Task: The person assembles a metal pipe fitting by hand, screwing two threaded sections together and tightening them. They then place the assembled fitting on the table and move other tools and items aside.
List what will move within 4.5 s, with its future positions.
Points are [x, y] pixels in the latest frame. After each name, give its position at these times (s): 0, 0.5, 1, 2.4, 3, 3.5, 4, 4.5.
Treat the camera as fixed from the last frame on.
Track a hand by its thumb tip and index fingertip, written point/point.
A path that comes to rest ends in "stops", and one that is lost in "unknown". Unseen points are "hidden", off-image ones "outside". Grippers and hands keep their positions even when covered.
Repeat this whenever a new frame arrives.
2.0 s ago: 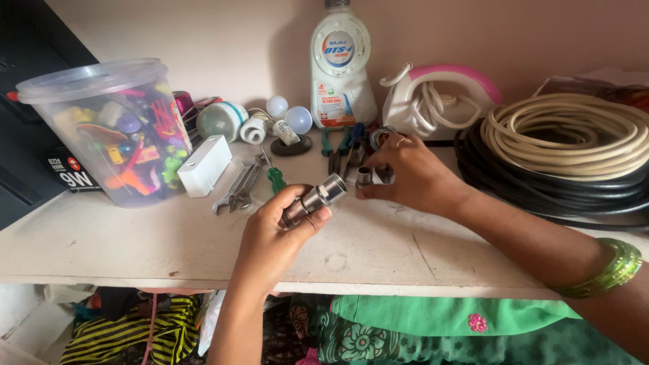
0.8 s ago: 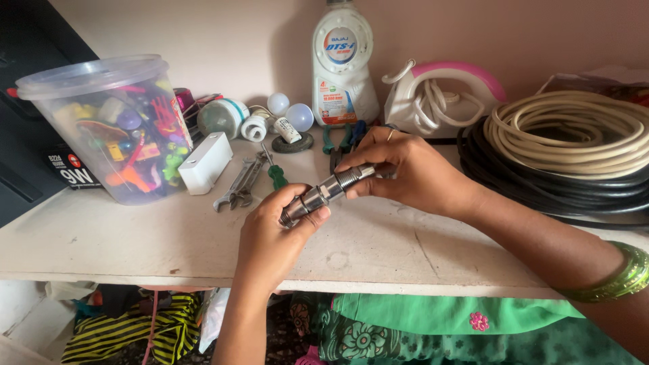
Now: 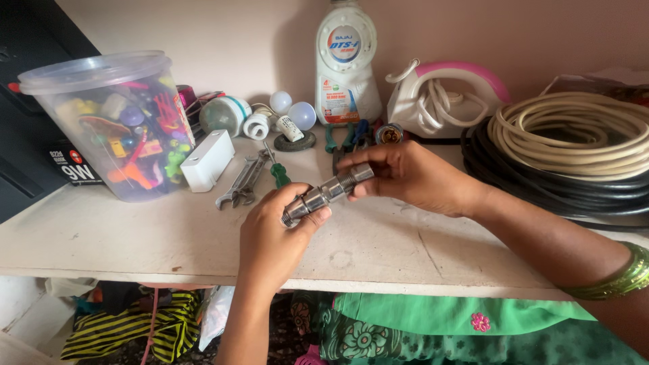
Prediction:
short chrome threaded fitting: [358, 174] [364, 189] [360, 175] [367, 178] [357, 159] [372, 178] [357, 165] [361, 165]
right hand: [358, 193]/[340, 170] [356, 170]/[389, 202] [361, 195]/[349, 172] [362, 162]/[386, 192] [362, 168]/[346, 148] [367, 147]/[390, 191] [363, 168]/[357, 159] [364, 179]/[346, 157]

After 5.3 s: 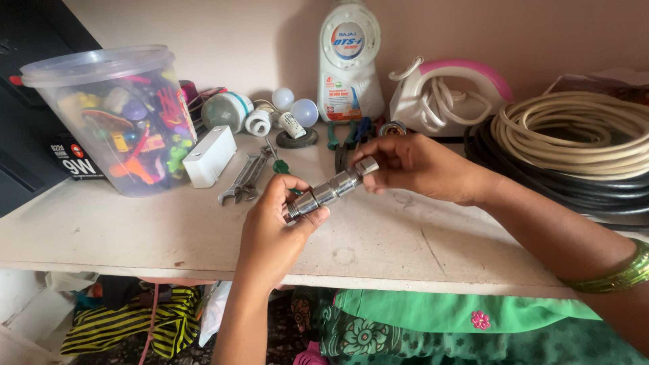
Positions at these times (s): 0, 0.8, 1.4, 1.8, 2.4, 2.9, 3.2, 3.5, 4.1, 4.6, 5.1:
long chrome pipe fitting: [317, 198] [295, 194] [283, 182] [282, 182] [312, 190] [318, 190] [318, 191] [316, 184] [312, 184] [304, 161] [310, 172]
short chrome threaded fitting: [364, 167] [358, 166] [343, 155] [341, 154] [370, 157] [371, 156] [370, 157] [367, 160] [369, 156] [373, 130] [369, 140]
left hand: [328, 212]/[308, 193] [320, 201]/[290, 194] [289, 187]/[265, 189] [287, 185]/[265, 187] [324, 205]/[303, 178] [265, 141]/[307, 169] [257, 141]/[304, 169] [241, 139]/[301, 166] [255, 141]/[295, 170] [306, 171]/[289, 151] [307, 167]/[302, 159]
right hand: [365, 180]/[351, 168] [369, 168]/[353, 156] [389, 119]/[377, 127] [391, 121]/[382, 117] [376, 173]/[361, 150] [373, 168]/[360, 148] [374, 170]/[361, 152] [374, 166]/[361, 152] [373, 165]/[362, 148] [374, 146]/[366, 122] [373, 154]/[363, 128]

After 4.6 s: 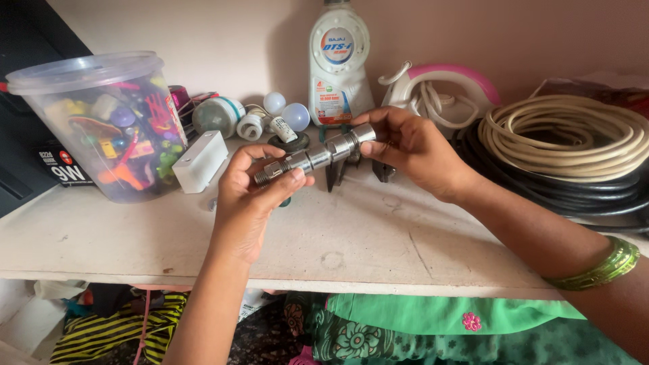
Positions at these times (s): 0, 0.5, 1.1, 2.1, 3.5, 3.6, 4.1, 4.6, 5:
long chrome pipe fitting: [294, 164] [300, 176] [313, 198] [312, 196] [317, 204] [317, 203] [317, 203] [316, 201] [320, 208]
short chrome threaded fitting: [362, 134] [359, 143] [358, 176] [356, 175] [363, 189] [362, 187] [364, 187] [361, 183] [368, 198]
left hand: [296, 175]/[279, 155] [298, 171]/[292, 162] [326, 214]/[317, 205] [323, 210]/[313, 205] [326, 219]/[314, 213] [327, 218]/[316, 212] [325, 216]/[314, 212] [326, 213]/[316, 206] [331, 221]/[322, 207]
right hand: [364, 149]/[355, 126] [363, 157]/[352, 131] [354, 190]/[342, 164] [359, 195]/[344, 170] [362, 175]/[375, 194] [362, 164]/[372, 188] [357, 173]/[366, 193] [357, 200]/[352, 181] [355, 169]/[382, 208]

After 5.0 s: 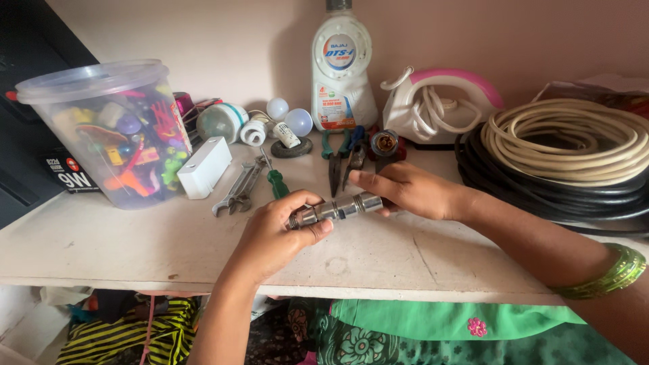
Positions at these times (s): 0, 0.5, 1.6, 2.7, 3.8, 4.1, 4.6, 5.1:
short chrome threaded fitting: [369, 203] [354, 183] [365, 202] [363, 194] [362, 203] [360, 189] stops
left hand: [332, 226]/[323, 212] [321, 215]/[317, 212] [326, 226]/[317, 214] [329, 231]/[316, 206] [328, 220]/[322, 212] stops
right hand: [356, 174]/[384, 213] [362, 202]/[347, 179] [354, 180]/[364, 203] [357, 208]/[371, 210] [355, 193]/[352, 211] [356, 211]/[348, 187] [357, 182]/[346, 188] [359, 190]/[354, 181]

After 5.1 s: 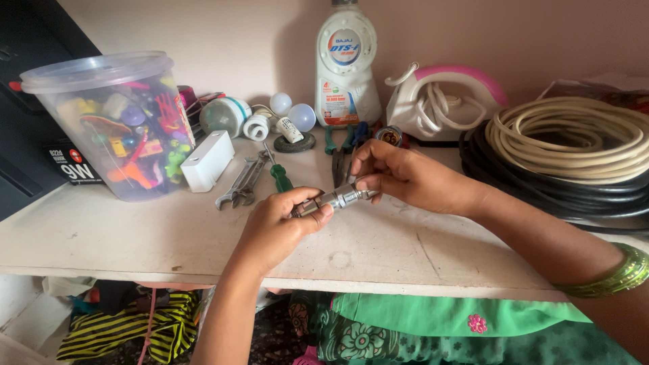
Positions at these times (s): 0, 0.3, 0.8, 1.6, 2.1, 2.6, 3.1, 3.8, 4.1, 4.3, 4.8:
right hand: [364, 185]/[358, 176] [361, 184]/[356, 172] [359, 200]/[351, 183] [363, 196]/[348, 176] [362, 185]/[350, 175] [364, 192]/[361, 173] [361, 182]/[352, 186] [365, 172]/[349, 175] [360, 185]/[348, 180] [362, 189]/[353, 181] [363, 192]/[352, 189]

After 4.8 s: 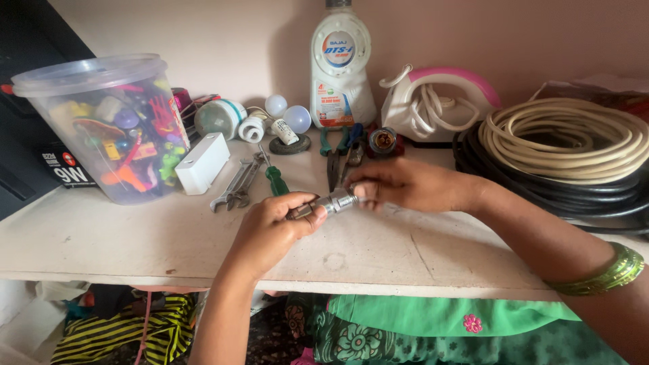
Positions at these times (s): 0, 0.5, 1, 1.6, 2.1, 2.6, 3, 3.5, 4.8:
right hand: [357, 193]/[347, 190] [356, 205]/[341, 177] [356, 189]/[347, 185] [356, 185]/[347, 184] [353, 185]/[346, 186] [358, 180]/[348, 181] [354, 196]/[341, 172] [355, 195]/[345, 178] [360, 193]/[344, 172]

